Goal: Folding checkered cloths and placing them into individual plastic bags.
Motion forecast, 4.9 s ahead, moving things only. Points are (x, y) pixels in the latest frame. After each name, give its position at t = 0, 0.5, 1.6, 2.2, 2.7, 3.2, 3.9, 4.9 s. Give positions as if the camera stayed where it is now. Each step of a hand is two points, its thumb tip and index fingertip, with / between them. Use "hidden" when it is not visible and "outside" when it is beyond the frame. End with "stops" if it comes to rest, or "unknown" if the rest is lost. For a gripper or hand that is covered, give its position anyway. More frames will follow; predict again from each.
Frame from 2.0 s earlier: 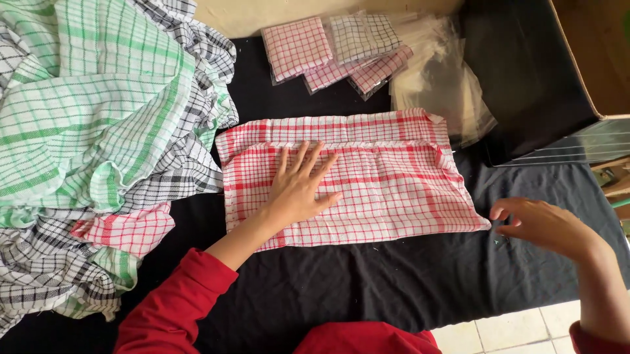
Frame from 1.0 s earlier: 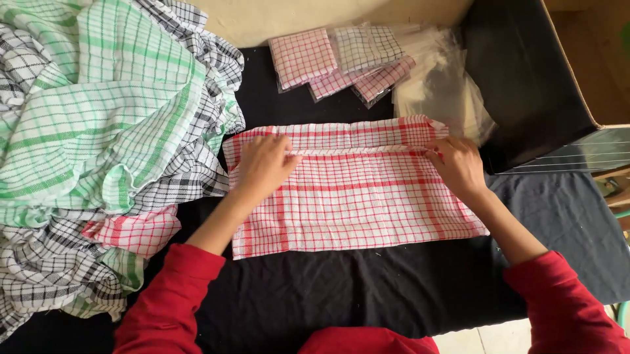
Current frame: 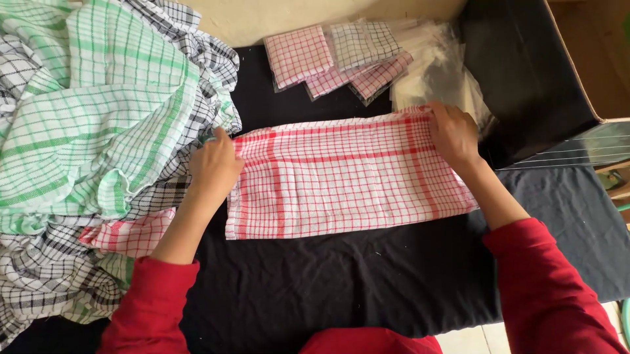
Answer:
red and white checkered cloth: (346, 177) (346, 177) (347, 179) (347, 178) (354, 192) (352, 200) stops
left hand: (233, 161)/(223, 138) (250, 168)/(225, 156) (253, 148)/(252, 125) (251, 141)/(248, 130) (241, 188)/(256, 182) (274, 227)/(252, 235) (314, 217)/(293, 178) (260, 199)/(252, 185)
right hand: (429, 113)/(430, 106) (433, 119)/(432, 110) (431, 120)/(427, 100) (449, 118)/(439, 107) (469, 168)/(473, 174) (482, 197)/(466, 190) (407, 194)/(417, 162) (355, 215)/(354, 179)

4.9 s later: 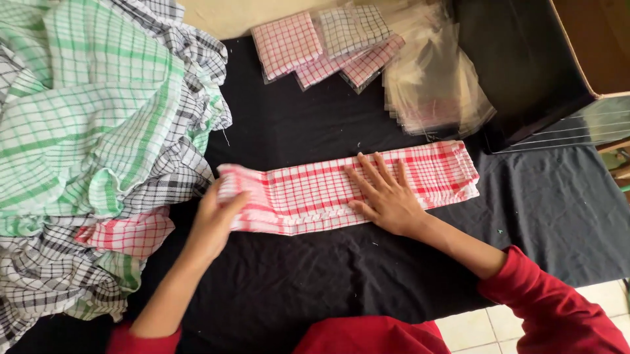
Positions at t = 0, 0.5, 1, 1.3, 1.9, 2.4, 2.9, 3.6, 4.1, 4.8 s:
red and white checkered cloth: (348, 191) (398, 180) (405, 181) (403, 180) (407, 182) (315, 196) (312, 198) (315, 198) (328, 192) (357, 189)
left hand: (250, 191)/(242, 178) (390, 196)/(392, 170) (371, 178)/(369, 145) (370, 204)/(350, 161) (355, 188)/(349, 170) (260, 200)/(242, 174) (254, 213)/(243, 173) (265, 208)/(260, 175) (305, 210)/(278, 154) (360, 203)/(346, 163)
right hand: (348, 205)/(347, 169) (401, 166)/(406, 158) (423, 161)/(444, 153) (425, 159)/(451, 152) (361, 188)/(361, 156) (308, 220)/(307, 177) (340, 186)/(364, 178) (345, 179)/(356, 153) (332, 191)/(330, 174) (366, 162)/(370, 145)

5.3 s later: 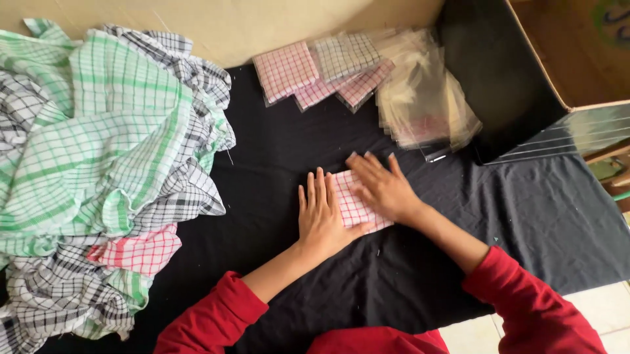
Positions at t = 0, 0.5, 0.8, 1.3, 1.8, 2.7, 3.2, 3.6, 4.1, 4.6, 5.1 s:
clear plastic bag: hidden (422, 95) (421, 92) (374, 130) (308, 156) (308, 154) (310, 150) (307, 135) (296, 193) (260, 179) (248, 183)
left hand: (370, 230)/(328, 176) (365, 229)/(367, 187) (361, 212)/(362, 182) (343, 193)/(354, 169) (305, 167)/(311, 143) (297, 160)/(283, 135) (304, 162)/(299, 144) (254, 141)/(282, 142) (278, 152)/(306, 146) (233, 129)/(251, 130) (298, 171)/(283, 155)
right hand: (354, 188)/(352, 162) (411, 142)/(419, 133) (416, 136)/(425, 130) (380, 165)/(369, 159) (368, 163)/(374, 144) (356, 197)/(353, 180) (348, 149)/(345, 131) (326, 171)/(333, 170) (364, 180)/(353, 163) (341, 193)/(342, 184) (359, 180)/(355, 180)

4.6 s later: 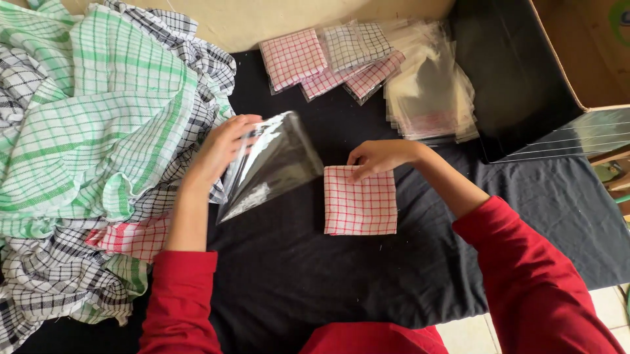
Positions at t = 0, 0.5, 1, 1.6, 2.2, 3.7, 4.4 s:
red and white checkered cloth: (360, 200) (370, 196) (398, 147) (371, 171) (374, 183) (365, 169) (358, 175)
clear plastic bag: (268, 165) (255, 169) (299, 182) (290, 174) (299, 171) (300, 175) (292, 195)
left hand: (244, 113)/(261, 115) (306, 160)/(291, 143) (336, 175)/(338, 162) (332, 185)/(326, 182) (333, 176)/(330, 178) (328, 200)/(330, 198) (348, 208)/(349, 199)
right hand: (349, 185)/(350, 175) (367, 173)/(362, 172) (413, 141)/(406, 139) (381, 163)/(390, 154) (377, 170)/(380, 160) (361, 185)/(386, 142) (354, 189)/(373, 156)

